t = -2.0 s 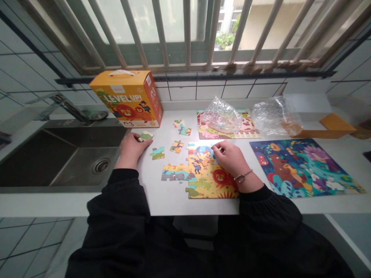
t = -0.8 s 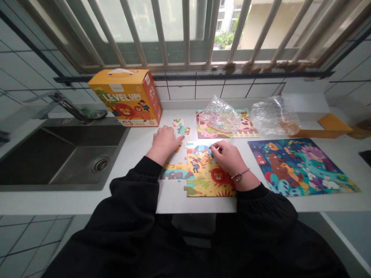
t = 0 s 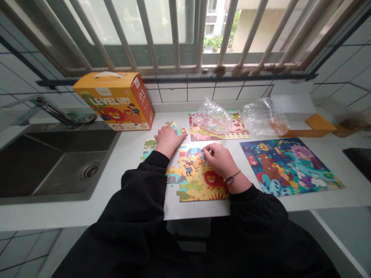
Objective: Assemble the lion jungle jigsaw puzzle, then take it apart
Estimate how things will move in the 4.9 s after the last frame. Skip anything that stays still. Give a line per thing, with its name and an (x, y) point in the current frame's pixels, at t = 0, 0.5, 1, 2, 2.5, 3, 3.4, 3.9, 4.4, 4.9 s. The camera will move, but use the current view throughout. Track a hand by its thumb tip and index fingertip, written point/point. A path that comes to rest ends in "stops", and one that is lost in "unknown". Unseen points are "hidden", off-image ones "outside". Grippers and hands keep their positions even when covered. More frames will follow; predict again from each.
teal and orange corner puzzle piece: (181, 132) (181, 130) (180, 131) (174, 198) (174, 200) (162, 199) (161, 201) (158, 199) stops
left hand: (186, 134)/(171, 130) (186, 131)/(172, 128) (185, 135)/(176, 128) (169, 187)/(175, 182) (174, 205)/(177, 198) (156, 209)/(163, 206) (158, 209)/(154, 212) (157, 205)/(157, 201) (157, 202)/(161, 190) (155, 203)/(163, 194)

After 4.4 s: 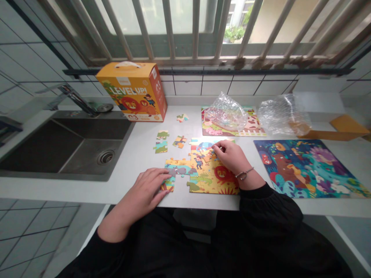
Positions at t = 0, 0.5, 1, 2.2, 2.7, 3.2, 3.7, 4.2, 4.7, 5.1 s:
teal and green edge puzzle piece: (161, 147) (161, 147) (161, 147) (161, 147) (161, 146) (172, 166) (182, 185) (185, 186) hidden hidden
left hand: (168, 189)/(172, 179) (166, 190)/(174, 182) (163, 190)/(172, 185) (169, 189)/(174, 179) (162, 152)/(163, 142) (173, 173)/(173, 164) (180, 192)/(183, 184) (181, 191)/(183, 185) (189, 199)/(194, 181) (199, 201)/(204, 181)
right hand: (214, 147)/(214, 152) (214, 147)/(214, 152) (214, 147)/(214, 152) (214, 148)/(214, 152) (214, 147)/(215, 153) (214, 148)/(214, 153) (214, 148)/(214, 153) (214, 148)/(214, 153) (214, 146)/(214, 151) (210, 157)/(209, 149)

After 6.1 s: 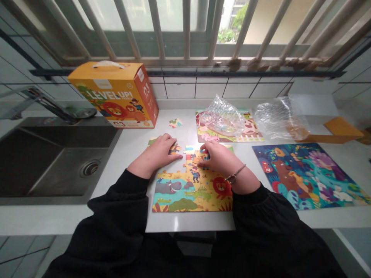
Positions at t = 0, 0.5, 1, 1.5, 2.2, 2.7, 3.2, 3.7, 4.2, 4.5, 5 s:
orange and blue puzzle piece: (174, 148) (173, 153) (170, 146) (170, 146) (168, 165) stops
yellow patterned puzzle piece: (202, 156) (183, 156) (181, 164) (183, 165) stops
left hand: (182, 155)/(178, 145) (178, 149)/(173, 145) (169, 138)/(167, 137) (168, 138)/(166, 136) (167, 162)/(168, 158) (170, 163)/(166, 160) (171, 163)/(167, 160) (172, 166)/(165, 161) (161, 145)/(155, 143) stops
right hand: (201, 164)/(202, 152) (187, 157)/(187, 153) (182, 165)/(178, 158) (181, 171)/(179, 163) (183, 171)/(181, 167) (183, 171)/(182, 166) (182, 171)/(181, 166) (183, 171)/(182, 168) (196, 152)/(189, 155) (194, 159)/(185, 163) (192, 159)/(185, 162)

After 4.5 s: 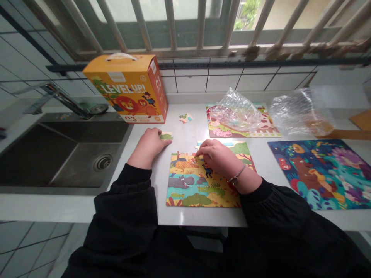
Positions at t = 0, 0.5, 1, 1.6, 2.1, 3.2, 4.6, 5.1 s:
green treetop corner puzzle piece: (166, 137) (169, 136) (178, 144) (179, 147) (180, 146) (183, 148) stops
pale multicolored edge puzzle piece: (186, 118) (186, 118) (186, 118) (186, 118) (186, 118) (186, 118) (195, 137) (193, 143)
left hand: (171, 141)/(163, 136) (171, 139)/(163, 135) (179, 144)/(177, 138) (177, 147)/(176, 143) (181, 148)/(179, 143) (176, 137)/(173, 137) (196, 141)/(190, 128) (191, 143)/(189, 137)
right hand: (205, 154)/(195, 158) (203, 154)/(196, 157) (203, 154)/(196, 156) (203, 154)/(196, 156) (203, 154)/(196, 156) (202, 154)/(196, 156) (200, 148)/(200, 132) (200, 152)/(195, 139)

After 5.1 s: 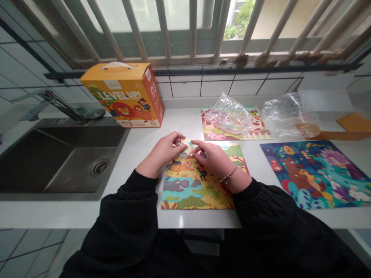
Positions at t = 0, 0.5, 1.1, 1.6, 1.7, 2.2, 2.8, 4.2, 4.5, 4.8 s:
left hand: (186, 147)/(184, 141) (184, 151)/(184, 145) (187, 152)/(186, 147) (184, 157)/(185, 144) (184, 157)/(184, 144) (188, 164)/(182, 149) (186, 182)/(179, 163) (175, 193)/(168, 175) (178, 191)/(167, 173) (183, 191)/(169, 174)
right hand: (195, 155)/(190, 143) (194, 158)/(188, 158) (191, 161)/(188, 154) (187, 162)/(185, 147) (188, 163)/(186, 147) (201, 169)/(203, 151) (221, 174)/(224, 156) stops

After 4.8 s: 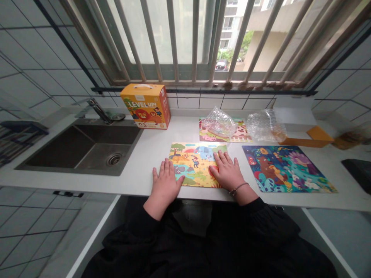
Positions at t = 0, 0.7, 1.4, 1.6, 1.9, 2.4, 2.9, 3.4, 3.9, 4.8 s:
left hand: (180, 175)/(170, 163) (172, 185)/(171, 172) (172, 182)/(170, 170) (169, 178)/(163, 167) (166, 173)/(160, 163) (159, 162)/(161, 157) (197, 168)/(193, 155) (198, 159)/(198, 149) (190, 155)/(185, 145) (196, 155)/(196, 145)
right hand: (211, 166)/(214, 154) (212, 166)/(215, 154) (211, 166)/(214, 154) (212, 166)/(215, 154) (212, 166)/(215, 155) (213, 167)/(216, 154) (201, 170)/(205, 157) (199, 163)/(201, 151) (210, 161)/(214, 149) (198, 157)/(198, 147)

